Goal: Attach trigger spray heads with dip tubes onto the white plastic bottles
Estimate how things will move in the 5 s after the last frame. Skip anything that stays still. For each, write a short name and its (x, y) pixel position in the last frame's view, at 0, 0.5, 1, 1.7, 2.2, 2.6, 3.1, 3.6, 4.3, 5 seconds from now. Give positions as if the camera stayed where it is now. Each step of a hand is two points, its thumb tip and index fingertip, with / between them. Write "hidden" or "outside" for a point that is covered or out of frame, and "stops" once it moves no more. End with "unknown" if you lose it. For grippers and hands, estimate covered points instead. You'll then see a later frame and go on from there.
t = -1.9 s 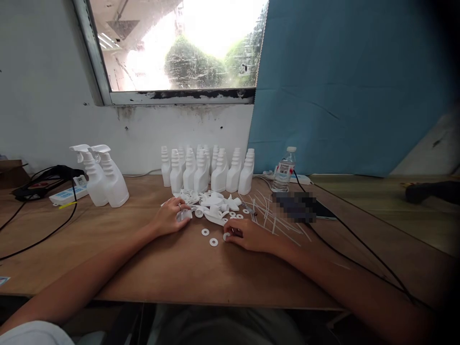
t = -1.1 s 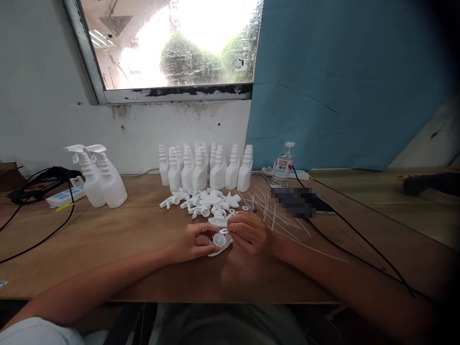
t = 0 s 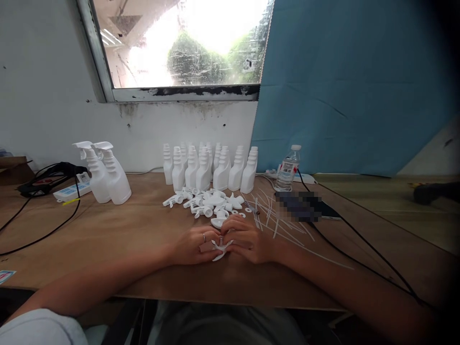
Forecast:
white trigger spray head: (221, 249) (222, 244) (224, 243) (224, 243) (223, 244) (223, 247) (221, 249) (222, 244) (224, 241) (269, 160)
white plastic bottle: (178, 172) (178, 172) (178, 172) (178, 172) (178, 172) (178, 172) (178, 172) (178, 171) (179, 152) (216, 187)
thin translucent dip tube: hidden hidden (269, 204) (245, 200) (244, 201) (225, 204) (214, 193) (208, 195) (211, 189) hidden
left hand: (219, 254)/(220, 247) (221, 253)/(224, 243) (220, 253)/(225, 234) (222, 254)/(229, 238) (223, 255)/(230, 238) (224, 254)/(230, 240) (193, 199)/(195, 195) (179, 176)/(174, 168) (168, 159)/(175, 146) (198, 194)/(211, 183)
right hand: (228, 247)/(223, 243) (264, 204)/(273, 211) (271, 209)/(281, 216) (237, 217)/(238, 221) (228, 227)/(227, 234) (221, 232)/(228, 241) (221, 237)/(223, 242) (221, 256)/(219, 235) (224, 244)/(219, 210) (263, 156)/(242, 162)

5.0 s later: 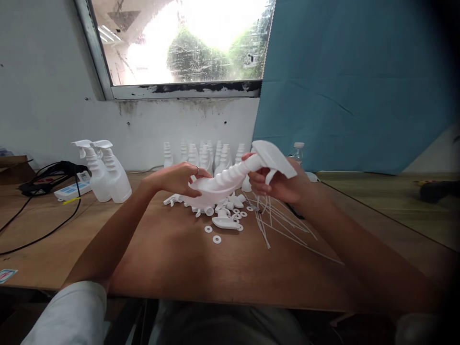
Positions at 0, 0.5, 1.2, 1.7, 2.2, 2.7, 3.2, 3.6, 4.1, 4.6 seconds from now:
white trigger spray head: (272, 158) (264, 142) (230, 171) (224, 172) (223, 166) (227, 160) (232, 163) (230, 163) (234, 166) (234, 168)
white plastic bottle: (217, 187) (229, 206) (225, 220) (222, 222) (221, 221) (223, 214) (224, 220) (223, 221) (225, 223) (226, 226)
left hand: (198, 193)/(212, 182) (213, 222)/(217, 200) (231, 190)/(223, 160) (216, 173)/(232, 168) (214, 173)/(235, 154) (224, 163)/(237, 155) (228, 161)/(236, 156) (228, 160)/(236, 157) (229, 162)/(238, 159) (228, 162)/(238, 161)
right hand: (265, 154)/(244, 161) (257, 158)/(256, 159) (230, 181)/(239, 174) (230, 185)/(219, 185) (229, 184)/(219, 184) (228, 178)/(218, 180) (228, 180)/(221, 179) (231, 175)/(221, 181) (231, 179)/(221, 187) (231, 178)/(221, 187)

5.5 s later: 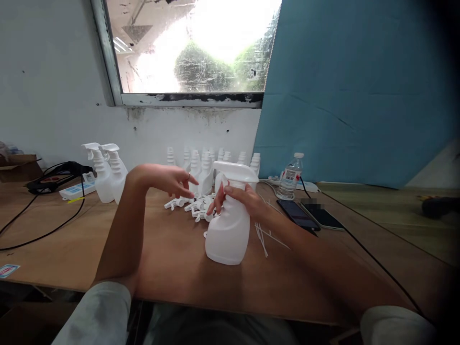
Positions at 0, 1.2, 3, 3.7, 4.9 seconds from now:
white trigger spray head: (235, 173) (137, 146) (125, 151) stops
white trigger spray head: hidden (226, 229) (228, 228) (228, 243) (225, 244)
white plastic bottle: (228, 232) (134, 181) (134, 185) stops
small white ring washer: hidden (216, 255) (217, 256) (231, 226) (226, 236)
left hand: (196, 194)/(201, 186) (142, 142)/(133, 150) (225, 235)/(228, 224) (229, 253)/(227, 232) (229, 250)/(223, 243)
right hand: (225, 187)/(222, 202) (293, 151)/(287, 133) (222, 261)/(217, 259) (238, 230)/(237, 232) (230, 244)/(226, 242)

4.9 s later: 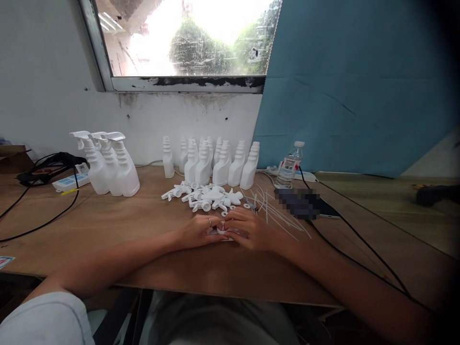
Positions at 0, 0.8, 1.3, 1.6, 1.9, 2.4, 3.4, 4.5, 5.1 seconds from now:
white trigger spray head: (222, 233) (229, 232) (231, 237) stops
thin translucent dip tube: hidden hidden hidden hidden (270, 197) (270, 177) (258, 187) (229, 205) (230, 198)
left hand: (226, 239)/(220, 232) (228, 241)/(228, 223) (229, 245)/(232, 231) (229, 245)/(232, 231) (228, 245)/(232, 231) (229, 245)/(232, 231) (229, 246)/(233, 232) (230, 244)/(227, 235) (196, 182)/(196, 179)
right hand: (227, 233)/(224, 231) (256, 196)/(262, 205) unknown

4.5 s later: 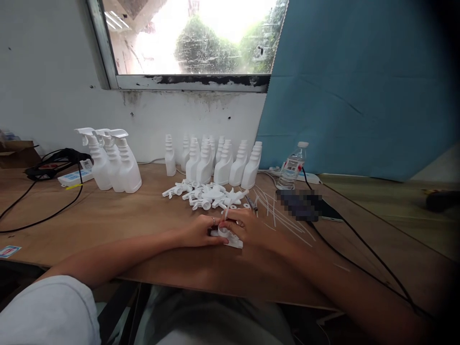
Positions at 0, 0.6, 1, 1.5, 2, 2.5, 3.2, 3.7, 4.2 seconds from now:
white trigger spray head: (229, 239) (227, 238) (221, 234) (238, 246) (241, 248) (262, 195) (288, 118) (242, 148) (221, 158)
white plastic bottle: (170, 158) (170, 158) (170, 158) (173, 138) (187, 128) (205, 150) (222, 180) (222, 208) (212, 213)
thin translucent dip tube: (229, 204) (230, 197) (226, 201) (223, 206) (217, 198) (238, 176) hidden hidden hidden
left hand: (228, 243)/(226, 234) (197, 181)/(197, 177) (174, 162)/(164, 157) (164, 148)/(165, 135) (174, 138)/(182, 127) (188, 151)/(200, 144) (204, 192)/(206, 180) (217, 173)/(224, 164) (222, 160)/(232, 152)
right hand: (221, 222)/(227, 231) (223, 223)/(224, 226) (223, 240)/(224, 230) (229, 240)/(216, 216) (233, 242)/(215, 220) (259, 182)/(245, 176) (267, 133)/(269, 130) (231, 156)/(231, 163) (215, 170)/(213, 173)

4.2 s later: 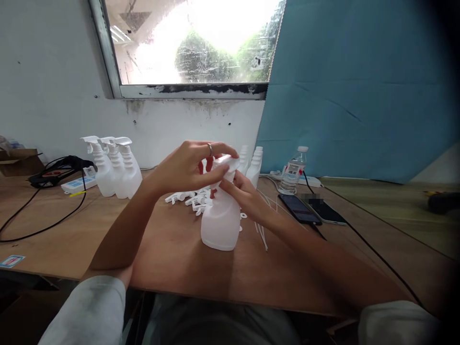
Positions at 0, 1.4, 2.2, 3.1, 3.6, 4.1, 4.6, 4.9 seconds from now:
white trigger spray head: (226, 165) (225, 165) (225, 166) (232, 165) (276, 142) (290, 135) (165, 129) (153, 138)
white plastic bottle: (221, 219) (222, 221) (222, 222) (228, 222) (246, 206) (240, 193) (160, 171) (154, 175)
left hand: (227, 167)/(236, 159) (225, 163)/(231, 159) (227, 165)/(230, 161) (224, 169)/(233, 151) (221, 186)/(224, 181) (242, 205)/(225, 191) (167, 169)/(156, 168) (161, 174)/(150, 172)
right hand: (220, 177)/(217, 179) (225, 179)/(220, 173) (228, 180)/(222, 173) (221, 179)/(222, 185) (244, 160)/(257, 164) (262, 146)/(260, 154) (313, 119)/(320, 111) (336, 115)/(343, 100)

